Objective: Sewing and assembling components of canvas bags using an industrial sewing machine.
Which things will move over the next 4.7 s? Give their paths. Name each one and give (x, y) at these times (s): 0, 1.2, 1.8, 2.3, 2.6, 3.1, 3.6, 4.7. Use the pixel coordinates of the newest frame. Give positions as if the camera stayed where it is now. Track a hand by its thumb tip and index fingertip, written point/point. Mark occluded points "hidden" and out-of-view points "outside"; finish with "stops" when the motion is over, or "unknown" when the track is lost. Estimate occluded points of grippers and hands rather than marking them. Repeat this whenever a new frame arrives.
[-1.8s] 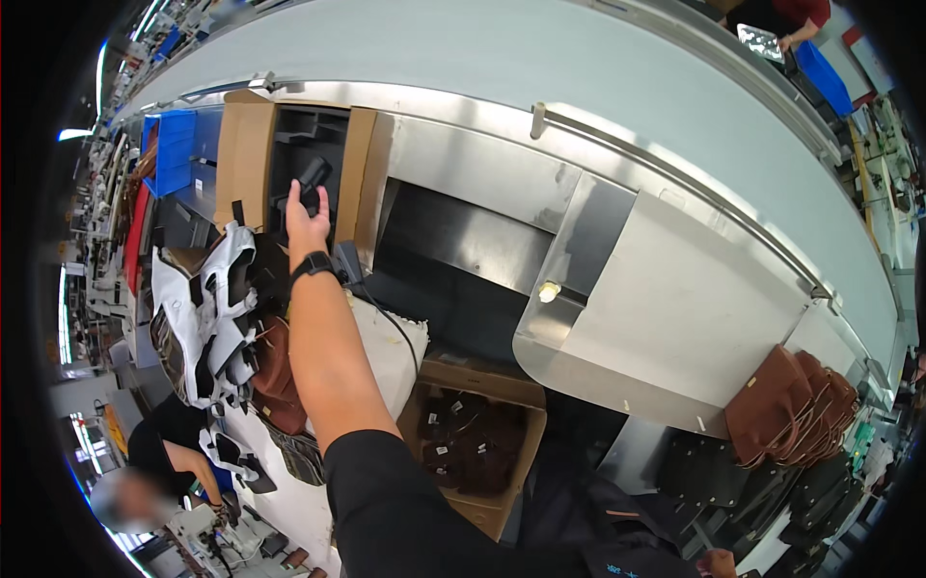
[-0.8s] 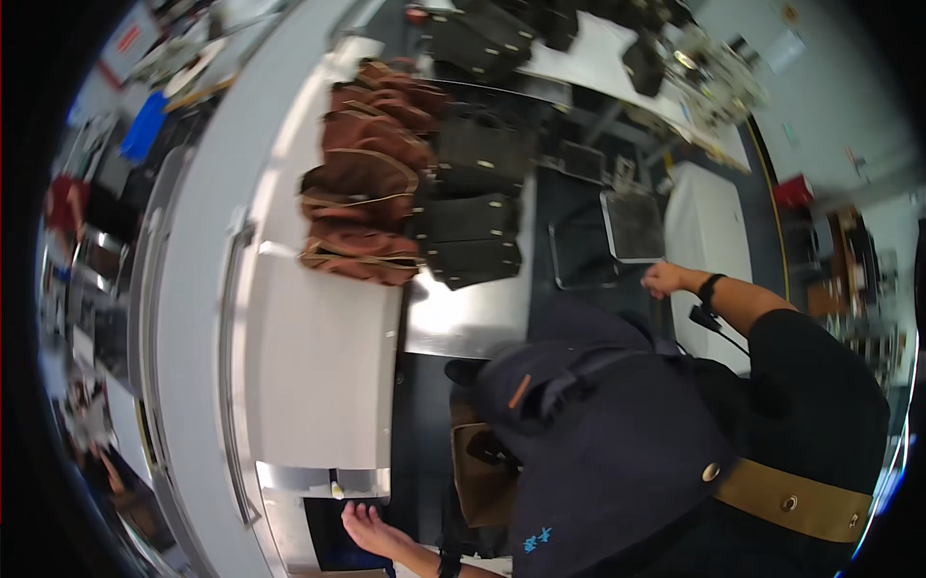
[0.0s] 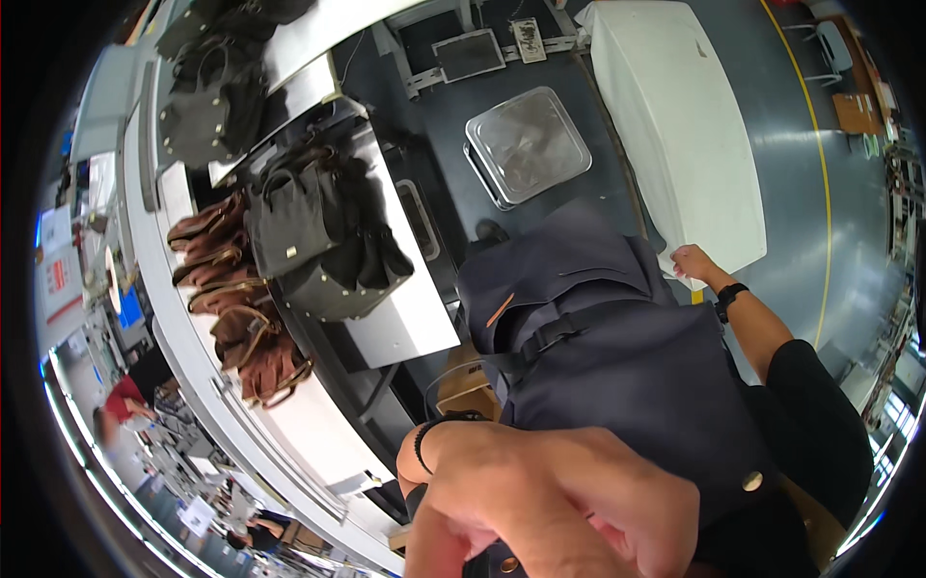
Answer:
olive green canvas bag: hidden (358, 41) (358, 41) (358, 41) (358, 41) (358, 41) outside outside
left hand: outside (344, 37)/(320, 28) (337, 77)/(324, 59) (337, 41)/(319, 27) (335, 18)/(312, 17) outside outside outside
right hand: (672, 257)/(670, 266) (521, 128)/(527, 134) (500, 103)/(502, 107) (499, 108)/(502, 110) (489, 65)/(487, 63) (494, 28)/(487, 27) (533, 40)/(530, 39) outside

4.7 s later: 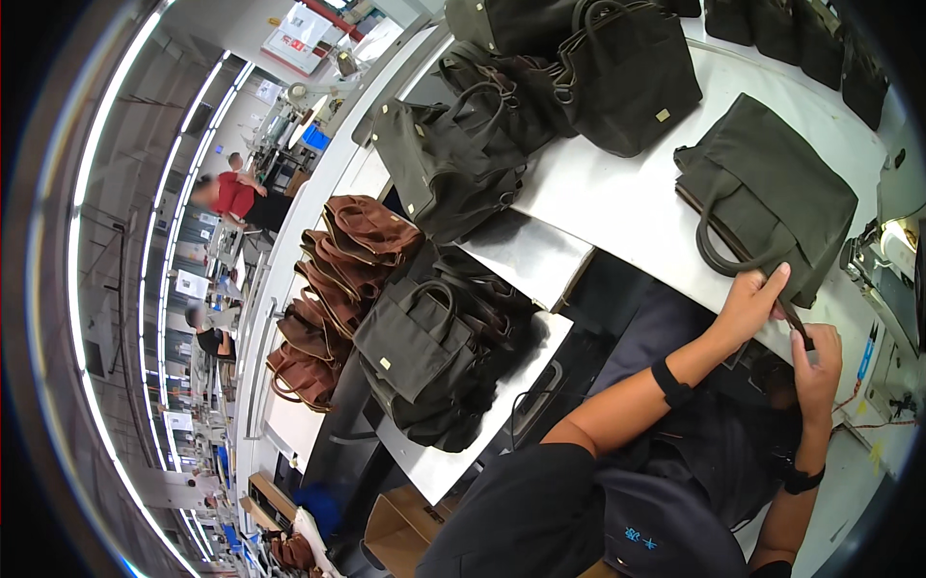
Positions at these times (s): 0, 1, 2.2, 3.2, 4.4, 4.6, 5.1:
olive green canvas bag: (767, 199) (760, 209) (759, 223) (741, 194) (769, 153) (793, 169) (800, 170)
left hand: (785, 265)/(787, 295) (808, 280)/(801, 302) (813, 307)/(803, 338) (793, 246)/(788, 296) (816, 133)/(823, 132) (841, 139)/(853, 141) (835, 176)/(840, 207)
right hand: (801, 337)/(807, 333) (819, 312)/(799, 301) (834, 314)/(825, 329) (817, 276)/(812, 293) (869, 298)/(874, 290) (873, 263)/(881, 244) (863, 238)/(865, 227)

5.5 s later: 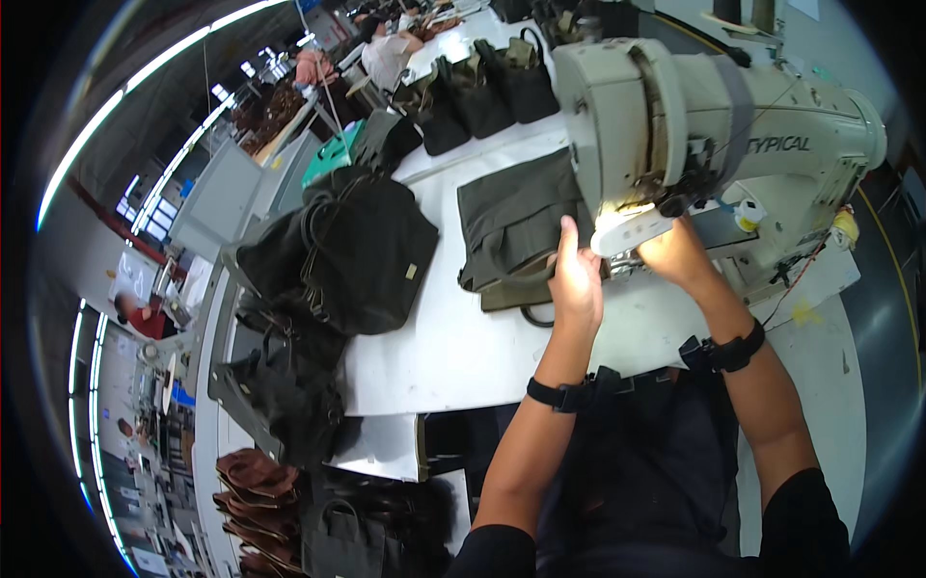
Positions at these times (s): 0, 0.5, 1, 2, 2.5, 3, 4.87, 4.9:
olive green canvas bag: (521, 228) (521, 235) (530, 257) (506, 267) (536, 263) (531, 265) (585, 264) (585, 264)
left hand: (561, 215)/(590, 219) (544, 224)/(574, 211) (547, 252)/(570, 232) (533, 233)/(555, 220) (562, 228)/(585, 210) (556, 239)/(579, 220) (526, 368)/(533, 362) (527, 369)/(534, 371)
right hand: (638, 234)/(627, 201) (614, 227)/(626, 223) (620, 245)/(626, 241) (541, 202)/(547, 195) (586, 209)/(580, 202) (608, 215)/(614, 215) (788, 337)/(793, 321) (793, 341)/(797, 327)

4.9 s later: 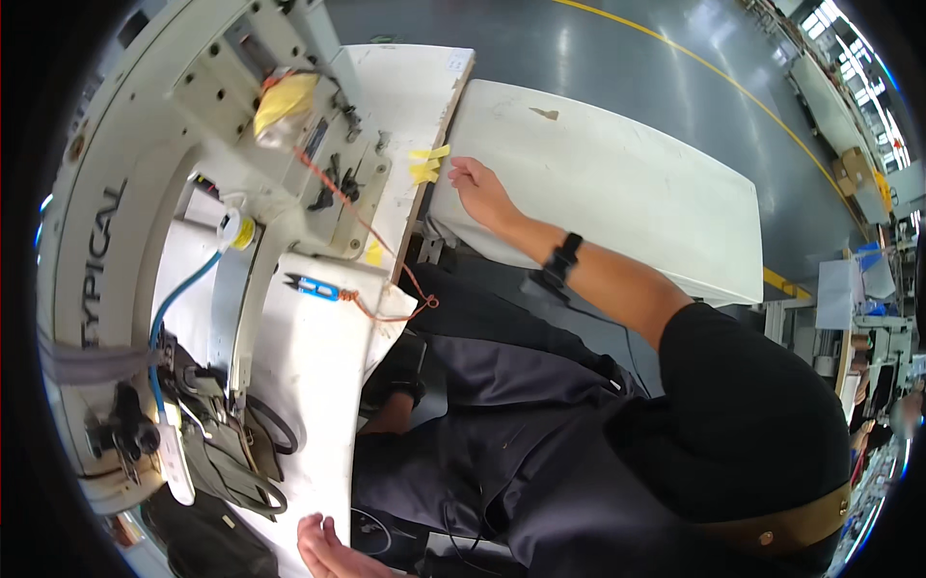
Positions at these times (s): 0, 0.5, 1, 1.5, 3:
olive green canvas bag: (229, 445) (229, 445) (229, 445) (229, 445) (199, 479)
left hand: (306, 542)/(314, 529) (305, 554)/(301, 542) (298, 559)/(297, 548) (253, 457)/(230, 473) (267, 442)/(238, 432)
right hand: (453, 185)/(444, 169) (420, 207)/(412, 184) (404, 215)/(402, 181) (444, 236)/(429, 236) (269, 421)/(225, 393)

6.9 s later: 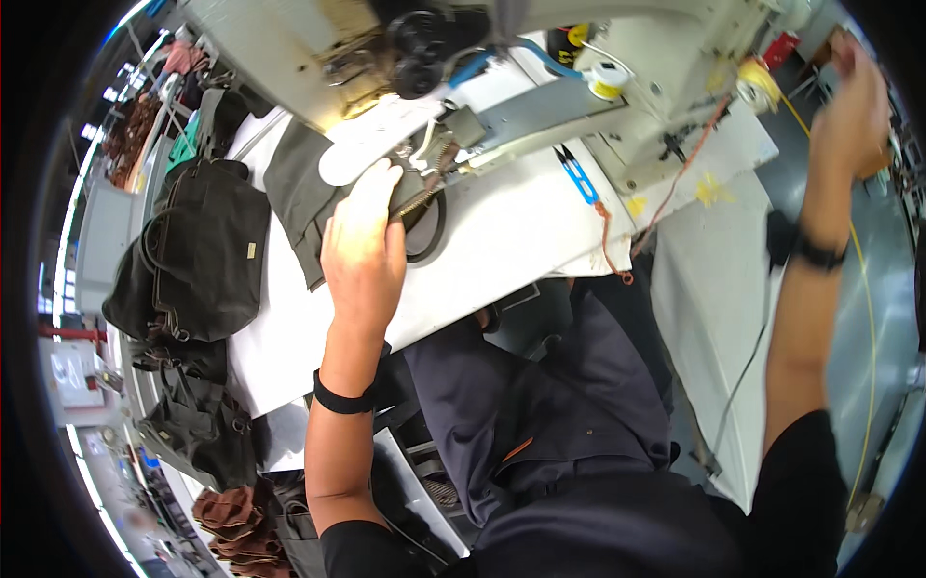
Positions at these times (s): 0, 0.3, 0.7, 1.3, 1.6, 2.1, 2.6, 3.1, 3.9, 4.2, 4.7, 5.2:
left hand: (386, 217)/(394, 171) (396, 213)/(410, 181) (394, 216)/(416, 185) (392, 215)/(405, 178) (406, 218)/(417, 187) (404, 213)/(414, 184) (403, 206)/(416, 178) (409, 206)/(415, 186) (408, 209)/(415, 189) (406, 202)/(415, 181) (408, 198)/(415, 185) (403, 193)/(411, 181)

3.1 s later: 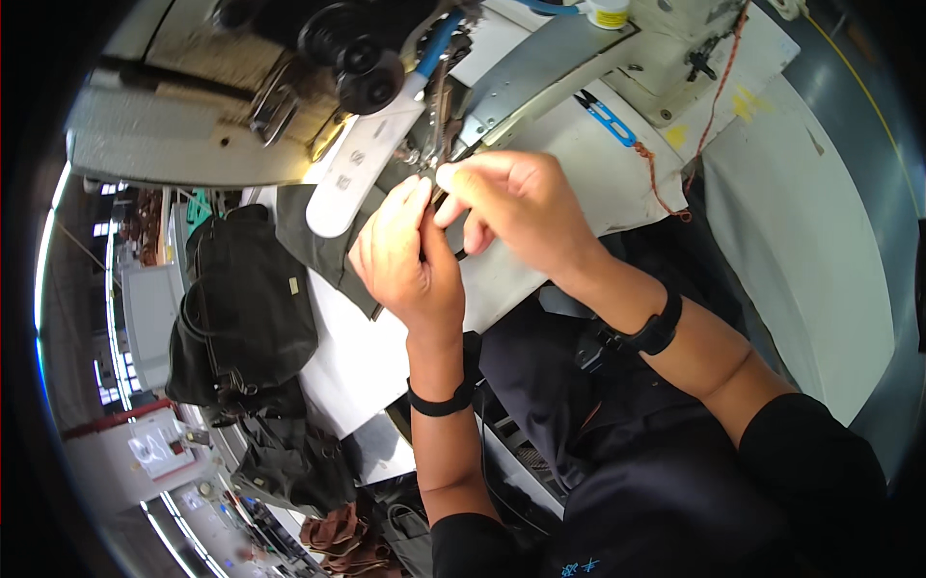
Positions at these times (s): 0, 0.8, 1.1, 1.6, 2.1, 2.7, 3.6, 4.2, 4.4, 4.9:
olive green canvas bag: (330, 246) (322, 239) (315, 236) (316, 236) (314, 223) (312, 225) (311, 221) (316, 231) (315, 224) (313, 215)
left hand: (431, 207)/(429, 185) (430, 210)/(430, 188) (426, 204)/(427, 179) (426, 199)/(428, 184) (419, 195)/(423, 181) (430, 195)/(424, 184) (421, 190)/(419, 181) (413, 187)/(414, 176) (414, 187)/(416, 171) (403, 195)/(406, 172)
right hand: (447, 178)/(440, 199) (450, 169)/(448, 189) (447, 165)/(446, 185) (444, 158)/(457, 190) (458, 132)/(487, 153) (434, 131)/(444, 152) (433, 134)/(446, 154) (422, 130)/(444, 150) (428, 125)/(445, 147) (432, 126)/(444, 147)

